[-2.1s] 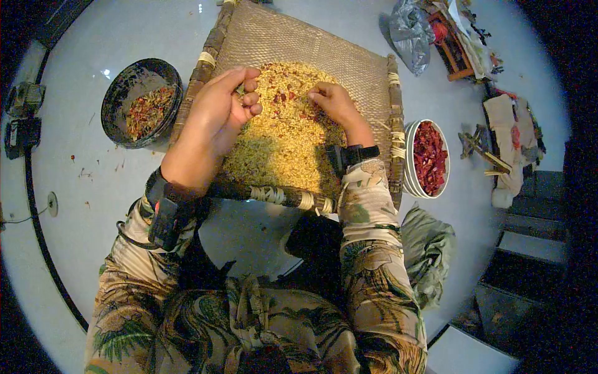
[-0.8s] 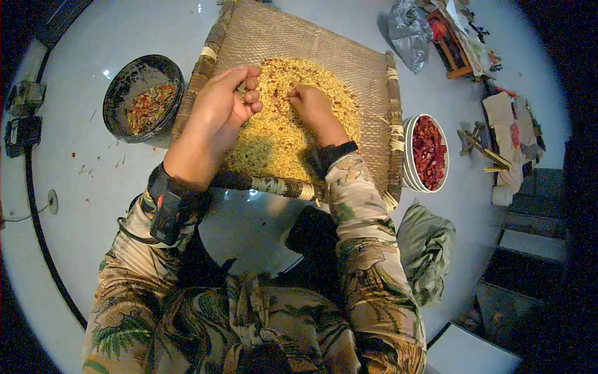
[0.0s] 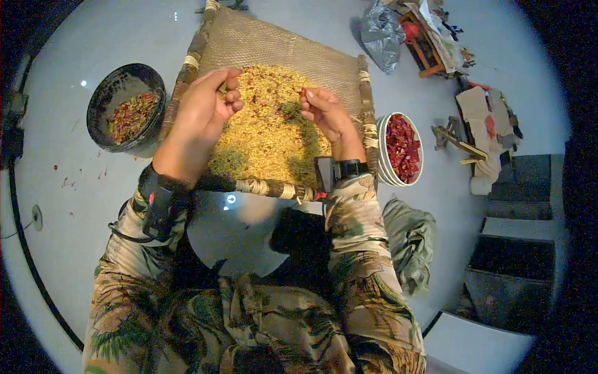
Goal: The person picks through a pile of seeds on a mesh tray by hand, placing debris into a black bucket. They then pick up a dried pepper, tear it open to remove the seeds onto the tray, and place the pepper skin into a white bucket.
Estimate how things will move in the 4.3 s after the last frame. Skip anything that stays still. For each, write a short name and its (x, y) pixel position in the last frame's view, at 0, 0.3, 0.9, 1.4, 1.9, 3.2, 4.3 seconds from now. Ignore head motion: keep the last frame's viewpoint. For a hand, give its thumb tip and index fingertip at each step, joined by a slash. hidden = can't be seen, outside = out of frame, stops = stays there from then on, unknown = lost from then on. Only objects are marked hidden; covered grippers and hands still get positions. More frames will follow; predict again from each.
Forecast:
bunch of dried pepper stems: (222, 89) (223, 90) (230, 100) (234, 112) (228, 111) (235, 92) (235, 95)
left hand: (225, 70)/(235, 71) (226, 72)/(235, 73) (235, 82)/(240, 84) (242, 93)/(248, 97) (232, 93)/(239, 94) (238, 76)/(247, 79) (240, 77)/(247, 79)
right hand: (309, 93)/(303, 95) (315, 99)/(308, 101) (410, 141)/(405, 137) (338, 120)/(335, 120) (292, 120)/(293, 113) (316, 105)/(310, 98) (311, 110)/(311, 105)

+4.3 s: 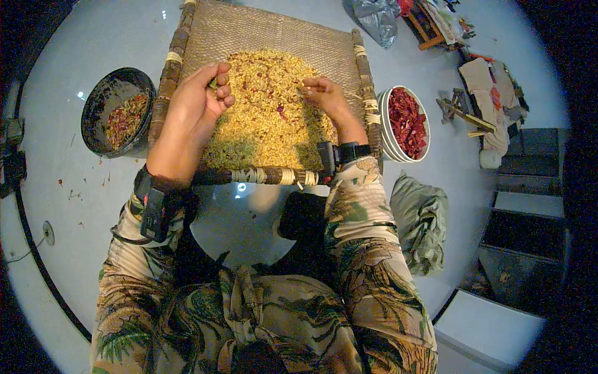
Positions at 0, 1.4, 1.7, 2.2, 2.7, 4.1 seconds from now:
left hand: (216, 65)/(224, 67) (212, 63)/(221, 65) (210, 63)/(221, 64) (212, 65)/(222, 67) (221, 73)/(234, 78) (209, 66)/(219, 68)
right hand: (305, 90)/(304, 85) (258, 106)/(261, 102) (259, 105)/(264, 103) (265, 83)/(263, 87) (266, 75)/(264, 80) (255, 111)/(259, 112)

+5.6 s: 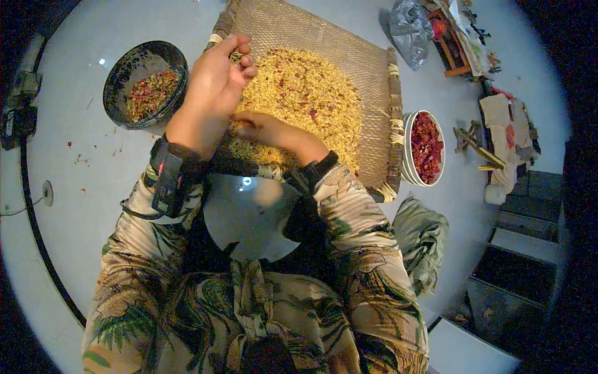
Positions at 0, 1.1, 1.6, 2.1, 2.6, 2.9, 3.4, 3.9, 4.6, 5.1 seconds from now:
bunch of dried pepper stems: (235, 58) (235, 57) (235, 58) (221, 55) (144, 62) hidden hidden hidden hidden hidden
left hand: (236, 38)/(244, 40) (236, 37)/(244, 40) (239, 39)/(247, 40) (226, 37)/(236, 38) (128, 50)/(144, 47) (109, 65)/(129, 68) (128, 57)/(132, 54) (246, 66)/(254, 62) (237, 42)/(247, 38) (232, 38)/(242, 35)
right hand: (239, 134)/(231, 120) (274, 120)/(271, 111) (272, 156)/(269, 149) (311, 104)/(309, 97) (311, 104)/(309, 97) (310, 106)/(308, 98) (303, 103)/(302, 96) (300, 95)/(301, 89) (260, 58)/(272, 47) (288, 102)/(291, 88)

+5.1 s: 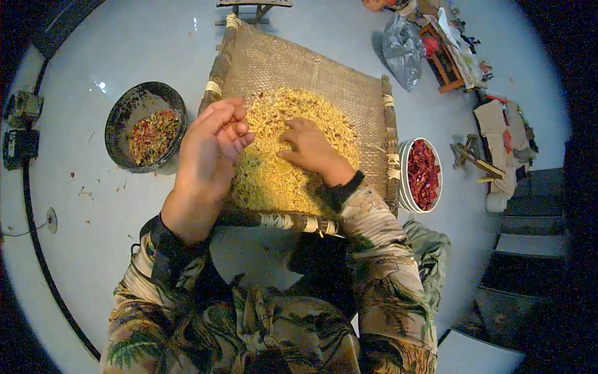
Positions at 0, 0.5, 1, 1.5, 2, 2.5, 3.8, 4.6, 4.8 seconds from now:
left hand: (229, 107)/(238, 101) (227, 117)/(236, 109) (237, 115)/(246, 109) (236, 112)/(247, 107) (253, 124)/(261, 120) (267, 132)/(274, 128) (276, 133)/(284, 129) (277, 136)/(285, 131) (279, 138)/(287, 134)
right hand: (286, 152)/(288, 138) (305, 154)/(312, 139) (304, 115)/(308, 107) (277, 135)/(275, 131) (330, 149)/(330, 143) (346, 147)/(344, 150) (309, 156)/(313, 156) (325, 163)/(330, 163) (319, 163)/(324, 160)

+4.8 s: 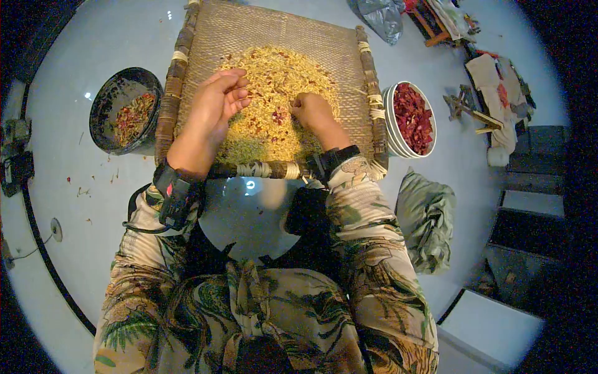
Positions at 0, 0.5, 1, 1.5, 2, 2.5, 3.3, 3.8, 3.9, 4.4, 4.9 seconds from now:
few pale pepper stem bits: hidden hidden hidden (300, 100) (297, 100) (298, 94) (277, 92) (263, 110) (263, 110) hidden hidden
left hand: (233, 76)/(241, 72) (232, 77)/(241, 71) (233, 77)/(241, 74) (235, 77)/(242, 75) (240, 81)/(249, 79) (241, 83)/(250, 81) (260, 91)/(279, 101) (250, 82)/(277, 98) (251, 83)/(276, 98) (240, 84)/(248, 81) (223, 74)/(230, 70)
right hand: (293, 109)/(299, 106) (308, 110)/(313, 112) (293, 114)/(301, 110) (301, 99)/(306, 103) (299, 97)/(299, 100) (301, 92)/(300, 96) (287, 88)/(280, 92) (294, 75)/(273, 84) (298, 72)/(274, 80) (299, 97)/(302, 95) (281, 109)/(286, 105)

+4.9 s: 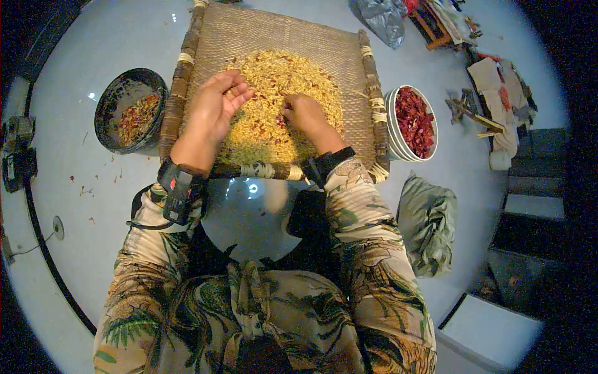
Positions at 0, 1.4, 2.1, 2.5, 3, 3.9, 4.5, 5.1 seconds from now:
few pale pepper stem bits: hidden hidden hidden (254, 101) (254, 98) (232, 91) stops
left hand: (228, 75)/(235, 72) (236, 75)/(244, 74) (239, 78)/(248, 77) (245, 77)/(264, 88) (244, 79)/(264, 88) (231, 77)/(240, 76) stops
right hand: (284, 111)/(289, 107) (256, 122)/(257, 116) (277, 87)/(278, 89) (285, 79)/(283, 82) (291, 75)/(288, 79) (284, 101)/(282, 94) (301, 89)/(302, 88) (303, 88)/(305, 88)

